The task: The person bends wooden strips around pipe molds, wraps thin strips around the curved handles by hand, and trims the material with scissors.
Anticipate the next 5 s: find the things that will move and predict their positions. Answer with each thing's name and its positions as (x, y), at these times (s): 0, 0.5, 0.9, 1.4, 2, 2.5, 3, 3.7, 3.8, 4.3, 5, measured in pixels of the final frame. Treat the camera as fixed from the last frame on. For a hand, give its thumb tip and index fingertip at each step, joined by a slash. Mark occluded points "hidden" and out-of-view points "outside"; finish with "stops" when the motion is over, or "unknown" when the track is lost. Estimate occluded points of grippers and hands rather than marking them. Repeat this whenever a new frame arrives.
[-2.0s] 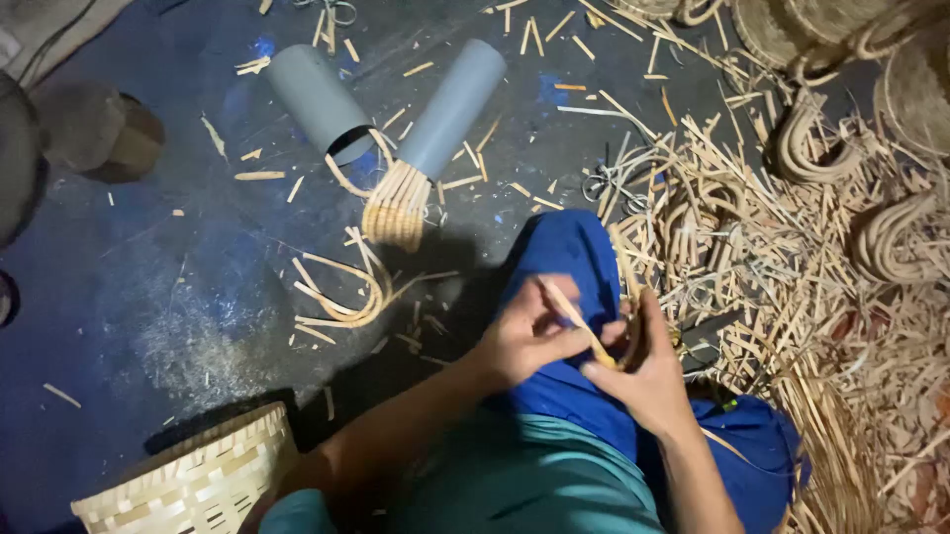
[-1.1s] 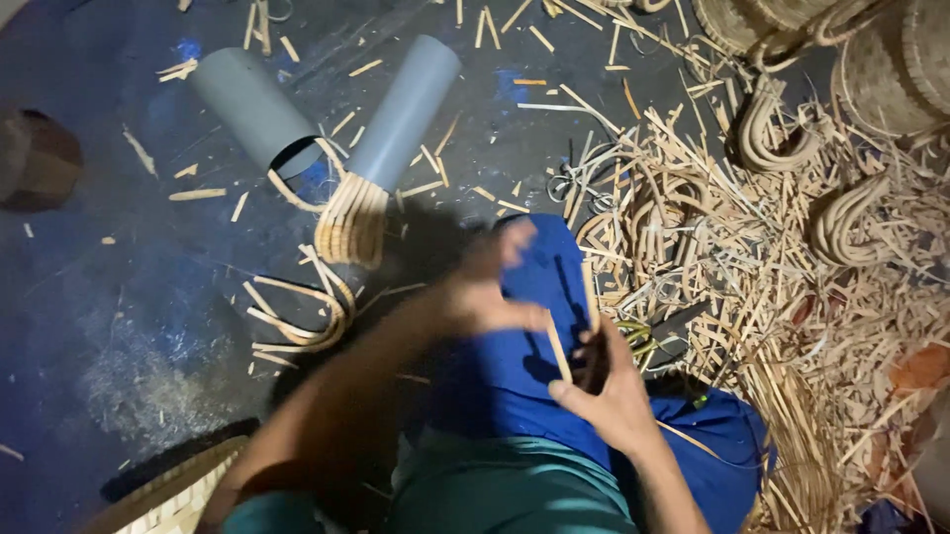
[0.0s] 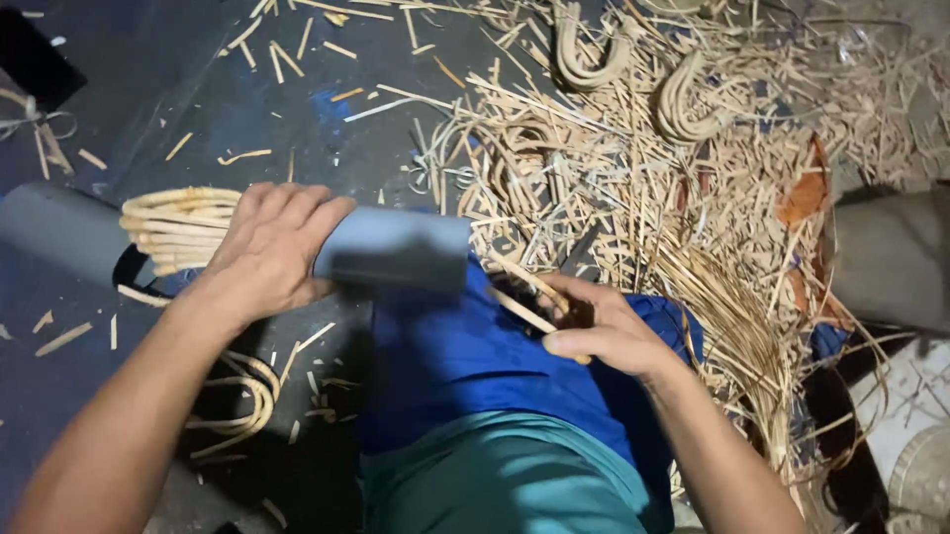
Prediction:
blue-gray pipe mold with bent strips: (364, 246) (388, 251) (395, 261) (264, 199) (258, 197) (260, 164) (256, 170) (249, 160) stops
wrapped U-shaped handle: (537, 309) (529, 316) (508, 311) (387, 259) (362, 238) (370, 202) (374, 206) (366, 189) (368, 187) (368, 185) (371, 179)
left hand: (334, 287)/(350, 200) (347, 280)/(371, 207) (364, 283)/(386, 226) (239, 237)/(255, 161) (230, 212)/(255, 167) (281, 229)/(299, 157) (342, 217)/(360, 174) (321, 227)/(338, 157) (318, 228)/(337, 157) (321, 221)/(339, 156) (321, 217)/(336, 153)
right hand: (550, 345)/(531, 284) (533, 359)/(526, 291) (520, 352)/(526, 290) (483, 337)/(505, 272) (555, 360)/(566, 344) (549, 356)/(558, 345) (547, 354)/(555, 344) (500, 267)/(503, 253) (434, 221)/(433, 210) (384, 199)/(380, 183) (385, 195)/(383, 175)

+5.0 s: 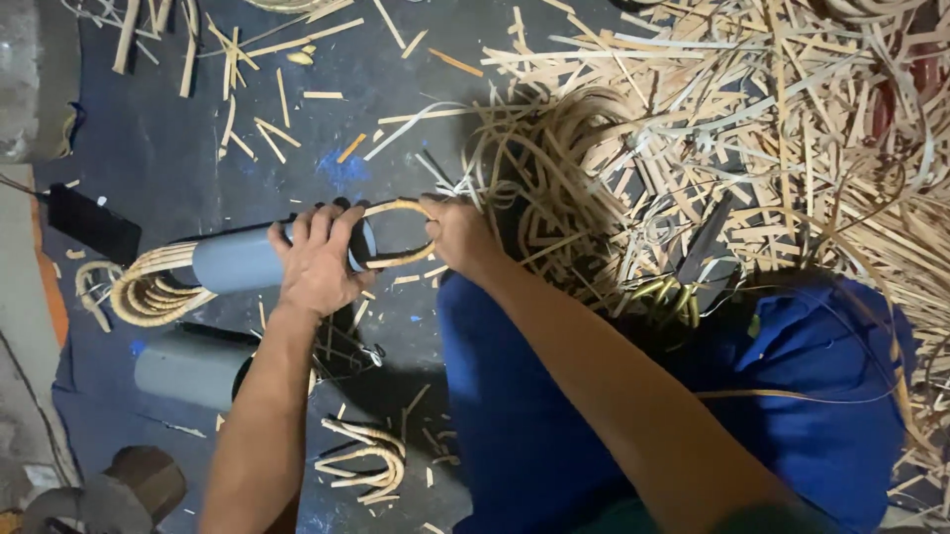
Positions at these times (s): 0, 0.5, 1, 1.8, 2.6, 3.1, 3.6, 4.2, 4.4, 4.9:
blue-gray pipe mold with bent strips: (279, 254) (268, 291) (220, 328) stops
wrapped U-shaped handle: (401, 233) (358, 276) stops
pale bent wooden strip: hidden hidden hidden hidden (389, 497) outside outside outside outside outside
long thin binding strip: hidden hidden hidden hidden (758, 382) (756, 414) (772, 485) (748, 487) (684, 462) (726, 479)
left hand: (372, 281)/(357, 209) (381, 300)/(338, 227) (507, 402)/(458, 360) (496, 399)/(452, 358) (318, 440)/(351, 456) (596, 475)/(621, 473) outside/(780, 463) (507, 477)/(531, 457) (498, 531)/(520, 507) (412, 499)/(437, 480)
right hand: (429, 225)/(420, 200) (561, 297)/(560, 276) (571, 206)/(586, 200) (545, 208)/(536, 196) (828, 364)/(895, 340) (878, 385)/(891, 382) (891, 486)/(875, 487) outside outside outside

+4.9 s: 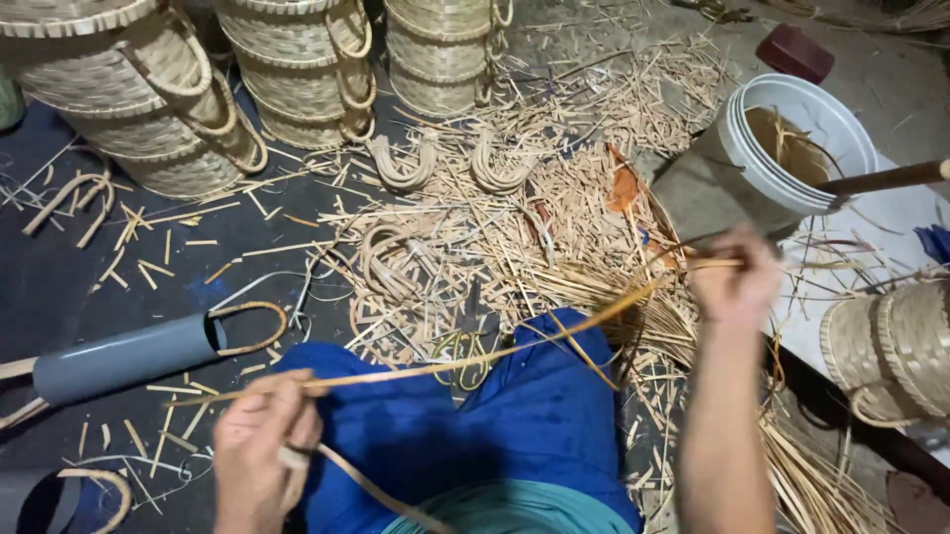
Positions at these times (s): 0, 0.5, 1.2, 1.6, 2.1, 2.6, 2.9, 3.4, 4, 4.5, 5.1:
pale bent wooden strip: (338, 463) (259, 426) (304, 415) (388, 448) (322, 486) (344, 440) (363, 415) (332, 413) (333, 416) (340, 413) (332, 417)
long thin binding strip: (490, 356) (515, 323) (568, 368) (392, 369) (500, 353) (470, 361) (478, 353) (481, 341) stops
left hand: (286, 387)/(305, 375) (178, 370)/(188, 385) (214, 347)/(214, 362) (390, 375)/(395, 379) (302, 410)/(318, 411) (333, 406)/(331, 404) (357, 420)/(347, 404) (314, 428)/(317, 408) (335, 422)/(322, 406) (342, 418)/(335, 403) (333, 423)/(330, 411)
right hand: (739, 233)/(744, 235) (886, 299)/(822, 268) (834, 365)/(837, 368) (409, 372)/(395, 343) (444, 416)/(425, 375) (417, 461)/(410, 449) (391, 395)/(394, 397) (388, 366)/(372, 359) (380, 389)/(356, 397) (379, 389)/(353, 396) (396, 379)/(382, 379)

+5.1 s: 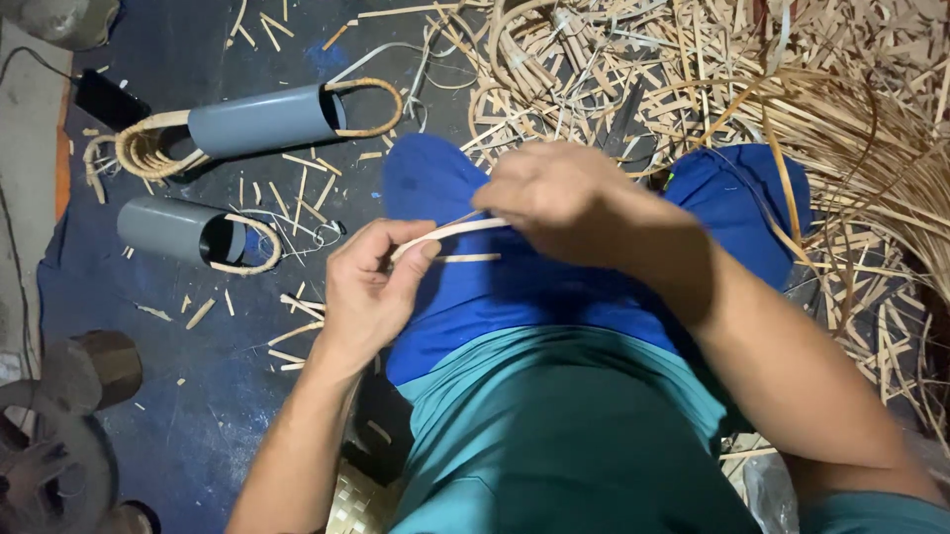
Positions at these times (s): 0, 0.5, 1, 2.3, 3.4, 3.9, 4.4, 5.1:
pale bent wooden strip: (430, 239) (432, 224) (448, 212) (456, 253) (461, 232) (457, 256) (470, 264) (466, 230)
long thin binding strip: (631, 178) (621, 195) (619, 191) (657, 202) (554, 271) (635, 202) (642, 208) (521, 265)
left hand: (430, 246)/(429, 232) (413, 245)/(406, 232) (435, 229)/(431, 221) (463, 259)/(457, 263) (445, 248)/(447, 237) (458, 270)/(457, 262) (459, 271)/(459, 260) (447, 250)/(449, 244)
right hand: (505, 212)/(488, 209) (494, 273)/(487, 255) (461, 242)/(467, 244) (468, 241)/(475, 234) (548, 202)/(548, 200) (453, 252)/(462, 245) (445, 257)/(478, 257) (534, 223)/(538, 225)

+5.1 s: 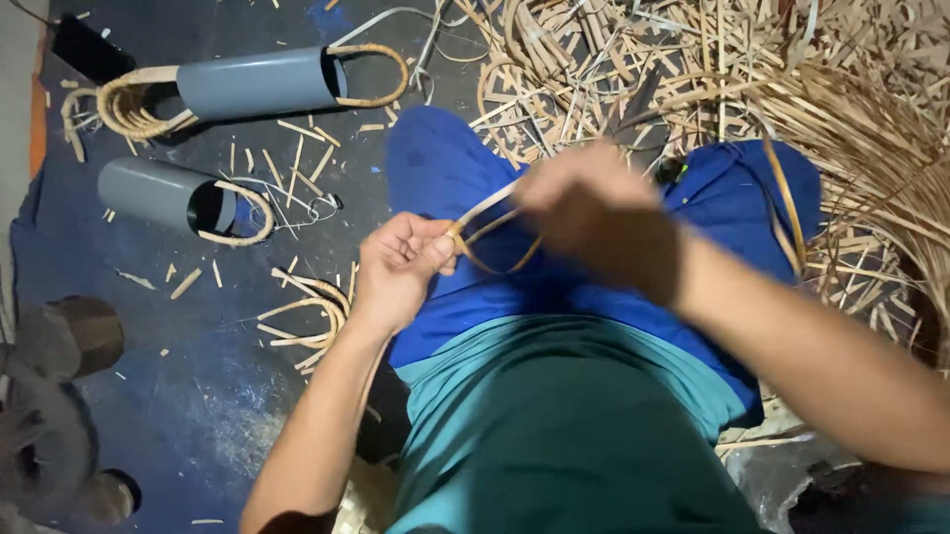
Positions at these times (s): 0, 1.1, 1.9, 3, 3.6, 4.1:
pale bent wooden strip: (469, 218) (461, 247) (480, 255) (470, 215) stops
long thin binding strip: (527, 255) (598, 180) (556, 225) (551, 171) (543, 287) (651, 250)
left hand: (449, 239)/(451, 232) (458, 262)/(454, 260) (463, 261)/(463, 257) (446, 232)/(452, 227) stops
right hand: (542, 212)/(546, 215) (454, 242)/(456, 235) (504, 247)/(525, 244) (579, 196)/(579, 187) (584, 286)/(601, 274) (477, 271)/(464, 260)

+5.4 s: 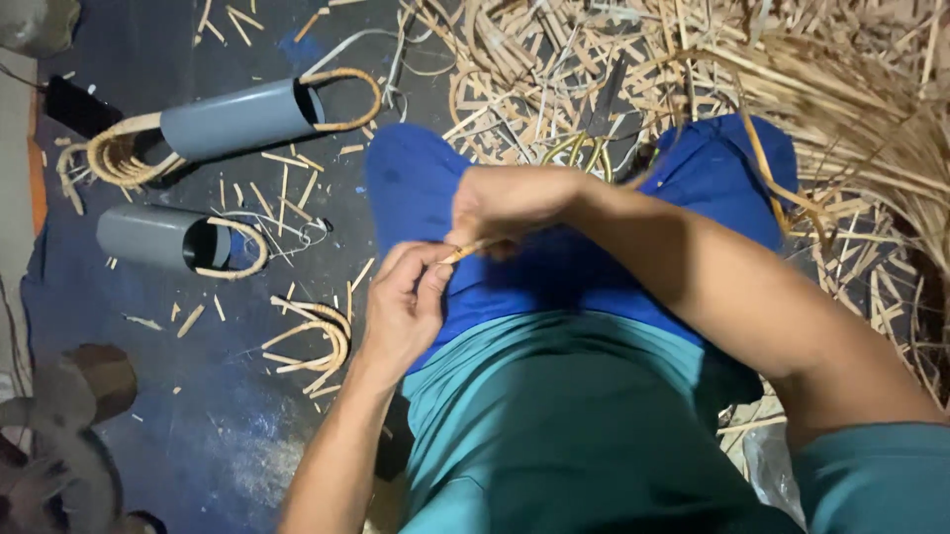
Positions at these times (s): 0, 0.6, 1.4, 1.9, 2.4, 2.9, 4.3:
pale bent wooden strip: (457, 255) (462, 210) (454, 207) (448, 249) (457, 242) (467, 220) (421, 198)
long thin binding strip: (631, 184) (554, 233) (465, 218) (466, 261) (513, 228) (534, 187) (420, 255)
left hand: (448, 265)/(450, 253) (436, 236)/(441, 226) (436, 235)/(441, 224) (454, 253)/(455, 241) (451, 251)/(445, 232) (438, 242)/(447, 229) (397, 225)/(401, 212)
right hand: (462, 241)/(487, 251) (626, 195)/(618, 194) (464, 285)/(457, 272) (467, 247)/(446, 243) (435, 227)/(465, 231) (580, 178)/(564, 178) (441, 268)/(434, 253)

